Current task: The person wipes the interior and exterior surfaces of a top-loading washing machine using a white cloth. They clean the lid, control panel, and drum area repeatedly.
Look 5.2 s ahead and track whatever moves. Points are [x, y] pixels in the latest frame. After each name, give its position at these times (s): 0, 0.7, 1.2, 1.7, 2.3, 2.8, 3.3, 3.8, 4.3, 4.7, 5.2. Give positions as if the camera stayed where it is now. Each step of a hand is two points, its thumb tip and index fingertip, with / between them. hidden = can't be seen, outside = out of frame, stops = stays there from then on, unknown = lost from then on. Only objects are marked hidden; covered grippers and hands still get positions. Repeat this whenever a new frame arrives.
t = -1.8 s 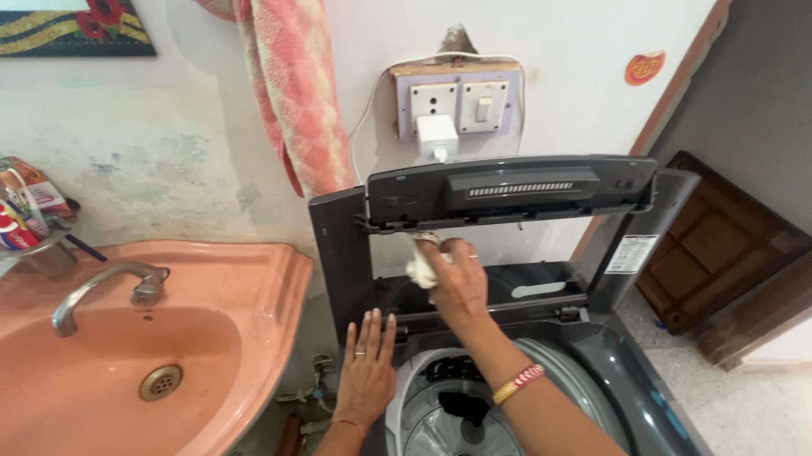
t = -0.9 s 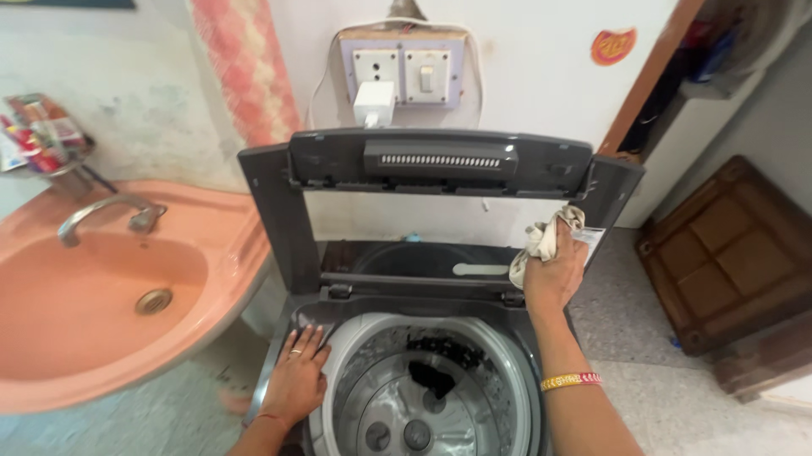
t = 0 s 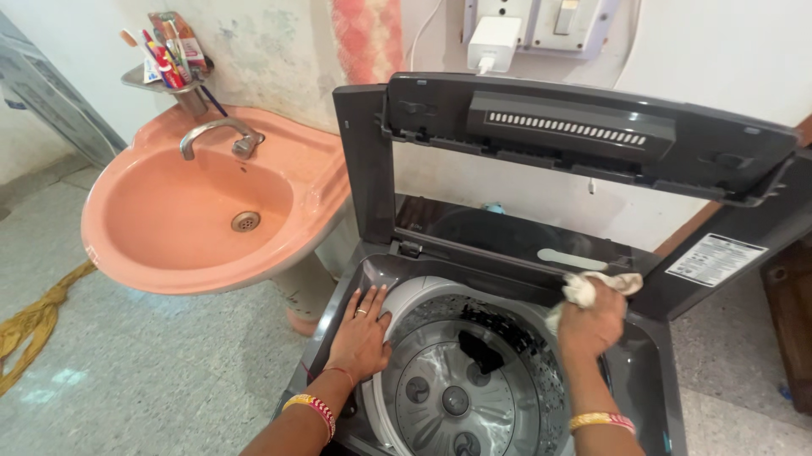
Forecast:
white cleaning cloth: [584, 294] [400, 240] [488, 318] [531, 371] [516, 392] [462, 364] [418, 335] [463, 259] [427, 180] [651, 225] [418, 208]
left hand: [386, 346]/[385, 313] [388, 349]/[384, 321] [390, 345]/[384, 319] [388, 346]/[382, 323] [381, 341]/[377, 323] [422, 309]/[454, 292] [406, 289]/[435, 315] [376, 229]/[341, 199] [379, 236]/[350, 215] stops
right hand: [574, 292]/[587, 279] [396, 250]/[398, 234] [491, 296]/[476, 282] [536, 340]/[514, 317] [528, 356]/[506, 325] [472, 339]/[470, 326] [430, 340]/[442, 318] [472, 251]/[492, 234] [423, 192]/[419, 171] [652, 223]/[699, 221] [404, 231]/[400, 210]

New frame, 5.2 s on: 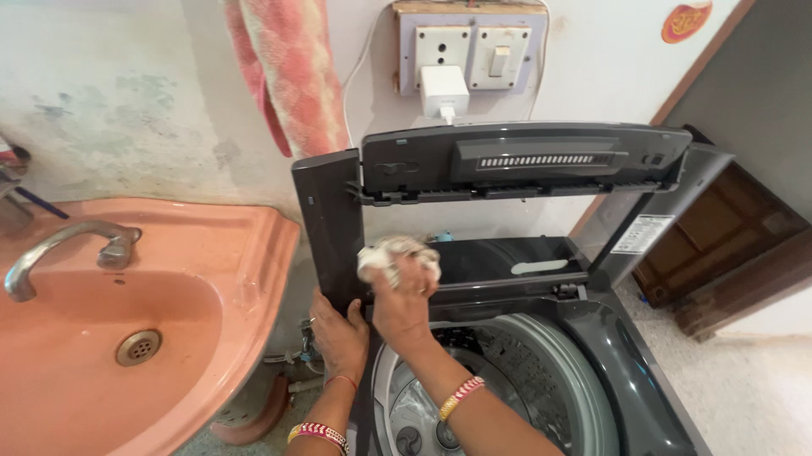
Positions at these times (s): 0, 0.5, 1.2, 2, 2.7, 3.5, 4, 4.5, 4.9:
white cleaning cloth: [396, 261] [563, 269] [403, 307] [528, 298] [539, 310] [341, 331] [359, 373] [356, 394] [354, 417]
left hand: [358, 300]/[316, 287] [362, 300]/[319, 288] [368, 304]/[322, 286] [370, 306]/[324, 284] [363, 303]/[329, 287] [354, 355]/[331, 327] [351, 383]/[342, 366] [343, 404]/[334, 389] [345, 429]/[330, 405]
right hand: [386, 289]/[378, 269] [557, 293]/[562, 270] [404, 328]/[410, 297] [521, 300]/[555, 288] [534, 314]/[569, 310] [355, 353]/[352, 319] [384, 391]/[370, 360] [365, 431]/[372, 383] [371, 431]/[366, 393]

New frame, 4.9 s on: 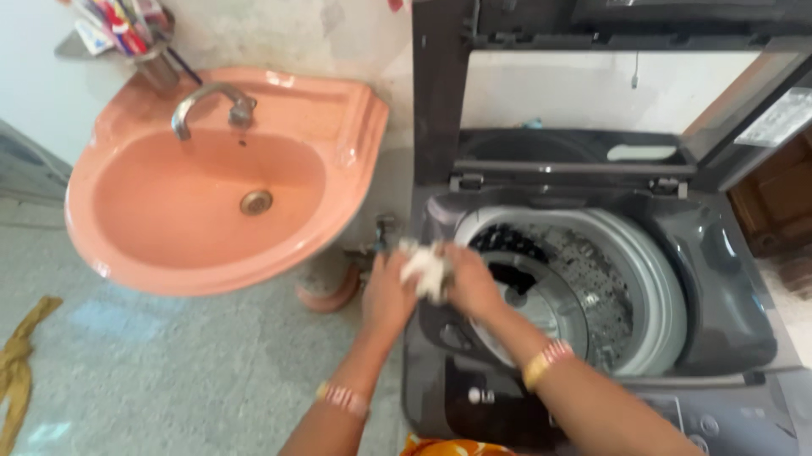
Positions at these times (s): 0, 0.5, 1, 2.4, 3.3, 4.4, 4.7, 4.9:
white cleaning cloth: [426, 270] [430, 309] [423, 295] [465, 305] [492, 260] [435, 332] [443, 371] [427, 367]
left hand: [419, 275]/[408, 255] [420, 311]/[409, 287] [417, 296]/[403, 279] [419, 273]/[419, 260] [442, 250]/[439, 218] [431, 244]/[442, 223] stops
right hand: [438, 286]/[439, 253] [451, 321]/[445, 293] [435, 323]/[446, 296] [456, 309]/[459, 284] [497, 233]/[505, 226] [426, 355]/[418, 325] [445, 382]/[437, 337] [393, 416]/[380, 378]

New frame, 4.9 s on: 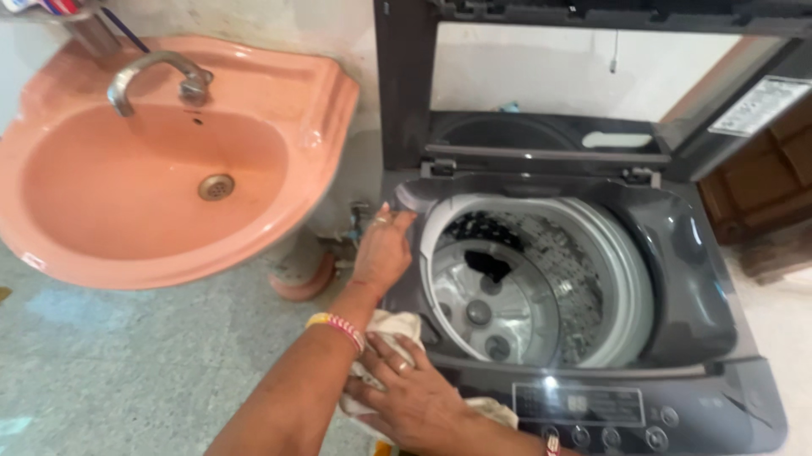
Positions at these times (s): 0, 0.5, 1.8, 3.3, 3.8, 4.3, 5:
white cleaning cloth: [396, 365] [585, 378] [712, 399] [729, 417] [721, 427] [499, 407] [405, 311]
left hand: [400, 232]/[413, 213] [426, 268]/[411, 237] [756, 392]/[758, 328] [745, 371]/[685, 296] [738, 391]/[750, 302] [517, 372]/[558, 295] [391, 313]/[407, 272]
right hand: [360, 416]/[347, 378] [618, 407]/[627, 365] [757, 372]/[778, 351] [747, 384]/[771, 368] [730, 376]/[761, 359] [731, 374]/[769, 364] [740, 395]/[776, 386]

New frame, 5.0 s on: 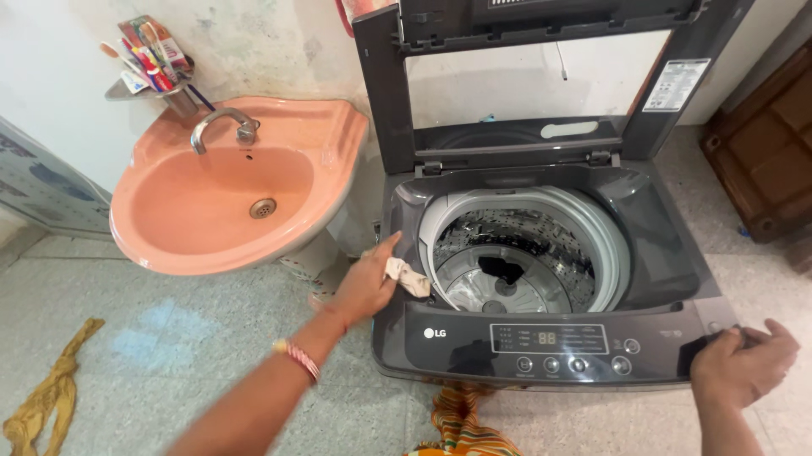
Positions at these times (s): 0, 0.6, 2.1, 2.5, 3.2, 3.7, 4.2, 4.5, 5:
white cleaning cloth: [405, 276] [398, 318] [771, 375] [808, 256] [671, 320] [682, 320] [527, 331] [454, 324] [576, 342]
left hand: [394, 279]/[405, 245] [389, 345]/[394, 317] [803, 425]/[729, 312] [777, 298]/outside [527, 317]/[535, 294] [413, 323]/[401, 298] [398, 322]/[393, 295] [398, 321]/[393, 294] [404, 329]/[402, 303]
right hand: [732, 346]/[763, 333] [739, 339]/[749, 326] [793, 347]/[796, 342] outside [687, 303]/[683, 279] [690, 308]/[690, 303] [503, 308]/[511, 304] [429, 305]/[432, 298] [584, 325]/[566, 316]

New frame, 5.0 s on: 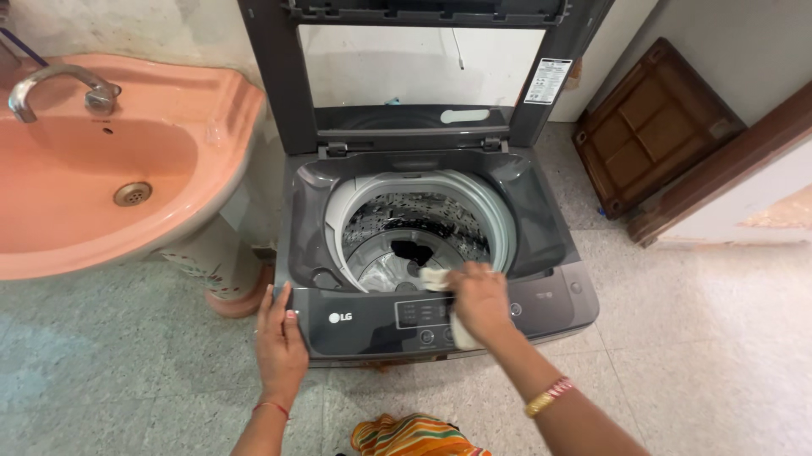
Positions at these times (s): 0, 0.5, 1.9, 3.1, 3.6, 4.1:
white cleaning cloth: [457, 307] [563, 260] [288, 274] [340, 334] [520, 313] [553, 252]
left hand: [289, 312]/[288, 285] [287, 319]/[281, 296] [265, 358]/[273, 345] [289, 295]/[283, 274] [463, 310]/[449, 280] [478, 289]/[461, 287]
right hand: [462, 290]/[449, 284] [566, 257]/[570, 238] [264, 298]/[259, 276] [357, 379]/[331, 363] [514, 349]/[524, 322] [553, 250]/[558, 240]

